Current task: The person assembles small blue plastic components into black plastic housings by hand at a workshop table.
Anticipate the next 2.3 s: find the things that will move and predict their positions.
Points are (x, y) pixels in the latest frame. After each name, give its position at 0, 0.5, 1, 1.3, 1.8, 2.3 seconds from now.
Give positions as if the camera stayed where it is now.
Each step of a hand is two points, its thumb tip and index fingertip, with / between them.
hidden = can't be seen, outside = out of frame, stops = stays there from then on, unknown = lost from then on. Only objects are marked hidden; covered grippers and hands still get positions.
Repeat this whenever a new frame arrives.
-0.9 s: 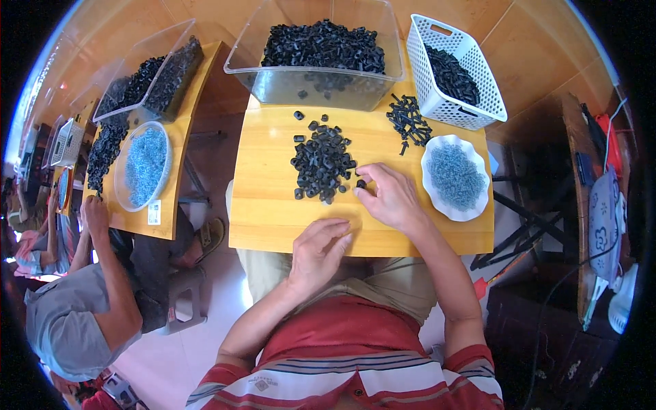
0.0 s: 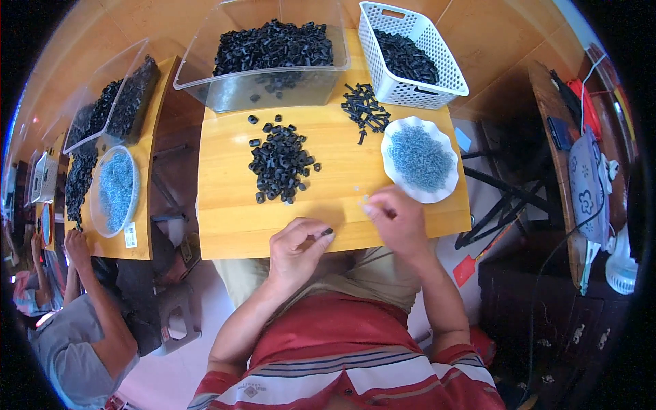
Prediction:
small black plastic housing: (327, 233) (331, 233) (333, 231) (334, 231) (333, 229) (345, 230)
left hand: (328, 238)/(327, 227) (334, 237)/(333, 229) (335, 236)/(334, 226) (336, 236)/(334, 227) (335, 235)/(334, 226) (343, 236)/(340, 221)
right hand: (365, 210)/(371, 204) (410, 183)/(412, 178) (412, 183)/(412, 181) (413, 183)/(412, 181) (419, 180)/(418, 175) (379, 217)/(385, 202)

